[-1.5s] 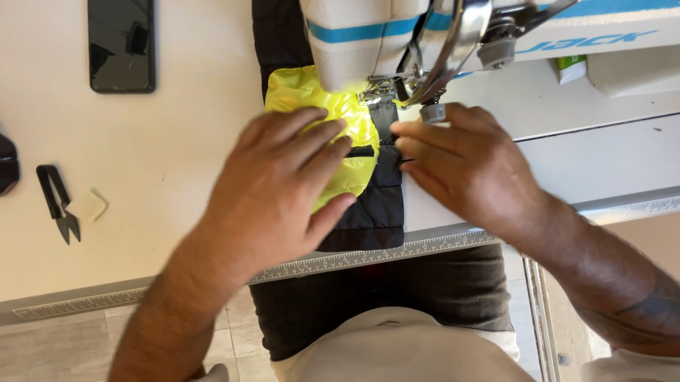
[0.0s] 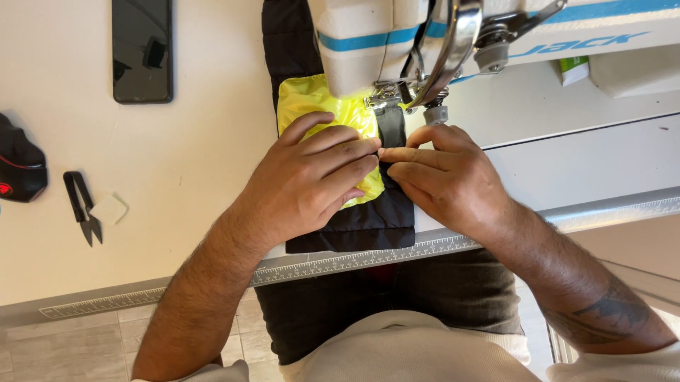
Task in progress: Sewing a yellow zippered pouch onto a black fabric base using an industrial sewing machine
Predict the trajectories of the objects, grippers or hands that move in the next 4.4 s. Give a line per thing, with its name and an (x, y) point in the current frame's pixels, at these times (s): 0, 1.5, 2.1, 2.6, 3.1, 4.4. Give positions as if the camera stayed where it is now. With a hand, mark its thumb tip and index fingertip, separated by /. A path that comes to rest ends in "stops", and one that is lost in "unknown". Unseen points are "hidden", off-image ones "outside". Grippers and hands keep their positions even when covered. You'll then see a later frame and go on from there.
yellow zippered pouch: (329, 140) (322, 146) (318, 147) (315, 148) (320, 142) (327, 143)
black quilted fabric panel: (367, 214) (355, 218) (351, 225) (346, 228) (350, 224) (343, 226)
left hand: (362, 181)/(373, 163) (311, 219)/(273, 201) (300, 218)/(287, 208) (292, 209)/(275, 197) (315, 214)/(284, 190) (305, 212)/(291, 182)
right hand: (391, 166)/(390, 169) (379, 180)/(395, 188) (375, 183)/(400, 198) (372, 183)/(397, 198) (371, 184)/(394, 196) (377, 189)/(388, 194)

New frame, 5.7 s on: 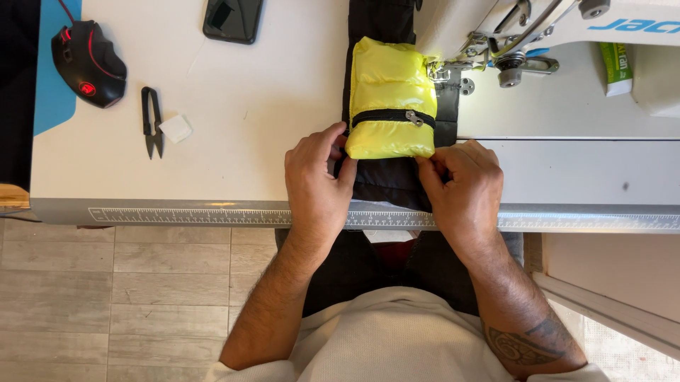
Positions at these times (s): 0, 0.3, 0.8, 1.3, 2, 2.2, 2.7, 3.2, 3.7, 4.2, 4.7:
yellow zippered pouch: (391, 101) (392, 100) (392, 103) (425, 84) (419, 88) (416, 86) (407, 78) (404, 76) stops
black quilted fabric panel: (389, 178) (390, 179) (387, 177) (428, 165) (421, 158) (428, 157) (425, 151) stops
left hand: (352, 156)/(344, 127) (354, 157)/(341, 125) (352, 165)/(327, 125) (456, 175)/(459, 131) (442, 136)/(448, 108) (439, 134)/(445, 107) (432, 127)/(440, 102) (428, 126)/(429, 104) stops
right hand: (424, 152)/(431, 160) (423, 152)/(433, 161) (423, 151)/(432, 159) (434, 150)/(433, 155) (445, 146)/(447, 151) (457, 112)/(458, 115) (453, 95)/(453, 110) (458, 94)/(459, 123) (446, 109)/(452, 115) (461, 119)/(435, 105) (462, 107)/(436, 101)

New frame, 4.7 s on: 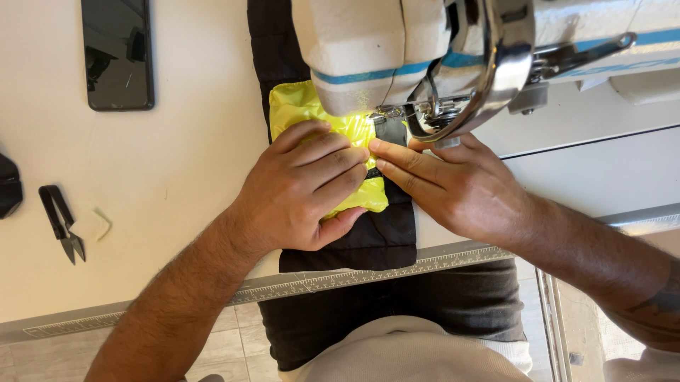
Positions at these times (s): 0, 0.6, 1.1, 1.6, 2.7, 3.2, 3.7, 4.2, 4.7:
yellow zippered pouch: (327, 142) (327, 141) (323, 136) (320, 123) (327, 124) (330, 122) (331, 124) (325, 125) (326, 126)
black quilted fabric panel: (374, 227) (374, 227) (372, 223) (372, 208) (376, 208) stops
silver metal snips: hidden hidden hidden hidden hidden hidden hidden (473, 112) (406, 143)
left hand: (367, 203)/(361, 174) (365, 200)/(356, 171) (365, 192)/(356, 163) (357, 178)/(349, 146) (357, 174)/(365, 156) (358, 172)/(364, 161) (358, 172)/(362, 163) (360, 170)/(363, 163) (352, 172)/(362, 168)
right hand: (411, 162)/(379, 158) (408, 164)/(377, 157) (415, 154)/(376, 148) (410, 154)/(383, 142) (401, 174)/(389, 165) (412, 143)/(402, 150) (508, 106)/(511, 115) (503, 112)/(477, 103) (399, 146)/(421, 134)

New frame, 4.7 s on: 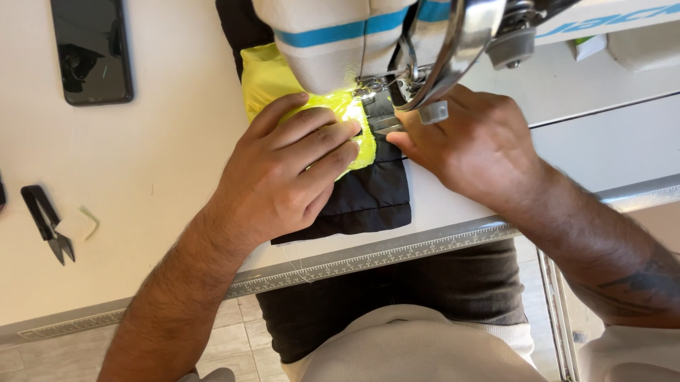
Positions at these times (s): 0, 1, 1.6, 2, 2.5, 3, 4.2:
black quilted fabric panel: (367, 191) (373, 189) (377, 189) (380, 186) (377, 188) stops
left hand: (338, 155)/(349, 151) (352, 146)/(354, 150) (352, 142)/(355, 148) (354, 142)/(355, 146) (348, 147)/(347, 154) (354, 148)/(348, 155) (347, 150)/(340, 165)
right hand: (389, 129)/(410, 114) (383, 124)/(427, 148) (379, 129)/(420, 147) (386, 121)/(424, 139) (385, 104)/(412, 120) (378, 118)/(419, 144) (376, 124)/(417, 145)

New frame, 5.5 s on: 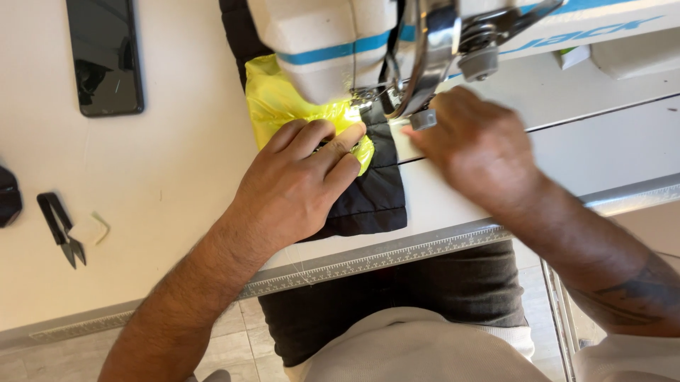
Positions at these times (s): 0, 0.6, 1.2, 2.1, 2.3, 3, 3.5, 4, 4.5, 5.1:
silver metal snips: (412, 120) (459, 97) (459, 97) (459, 97) (452, 95) (399, 127) (386, 122) (387, 123) (383, 124) (381, 128)
left hand: (337, 161)/(337, 168) (338, 165)/(342, 168) (338, 164)/(337, 170) (340, 156)/(335, 160) (339, 151)/(335, 156) (337, 153)/(336, 157) (335, 151)/(335, 155) (337, 151)/(338, 154) (341, 151)/(344, 149) (340, 154)/(338, 159)
right hand: (401, 129)/(443, 144) (397, 134)/(384, 135) (388, 136)/(381, 122) (408, 120)/(436, 146) (463, 115)/(467, 77) (398, 142)/(435, 138) (389, 131)/(416, 116) (386, 131)/(424, 128) (380, 133)/(414, 122) (375, 134)/(419, 141)

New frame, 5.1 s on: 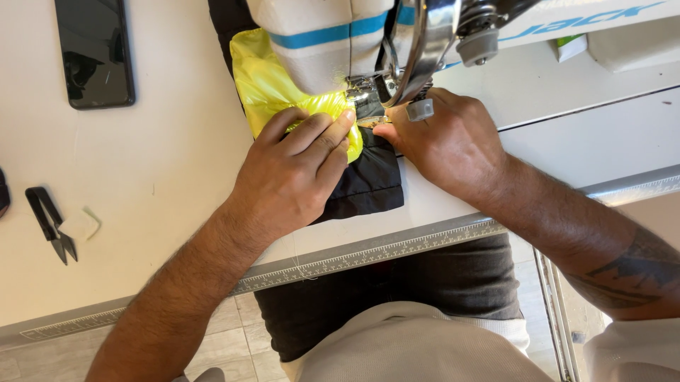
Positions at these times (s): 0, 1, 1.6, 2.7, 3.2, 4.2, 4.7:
yellow zippered pouch: (293, 98) (299, 99) (298, 97) (295, 96) (296, 96) (292, 90) (290, 84)
silver metal snips: (378, 119) (383, 115) (382, 115) (462, 81) stops
left hand: (337, 145)/(334, 150) (341, 144)/(331, 160) (343, 151)/(334, 160) (337, 140)/(331, 154) (341, 144)/(342, 140) (337, 137)/(339, 134) (333, 133)/(336, 131)
right hand: (372, 127)/(416, 133) (377, 124)/(416, 120) (378, 123)/(408, 112) (383, 145)/(367, 134) (381, 148)/(366, 137) (391, 138)/(362, 129) (395, 134)/(359, 122)

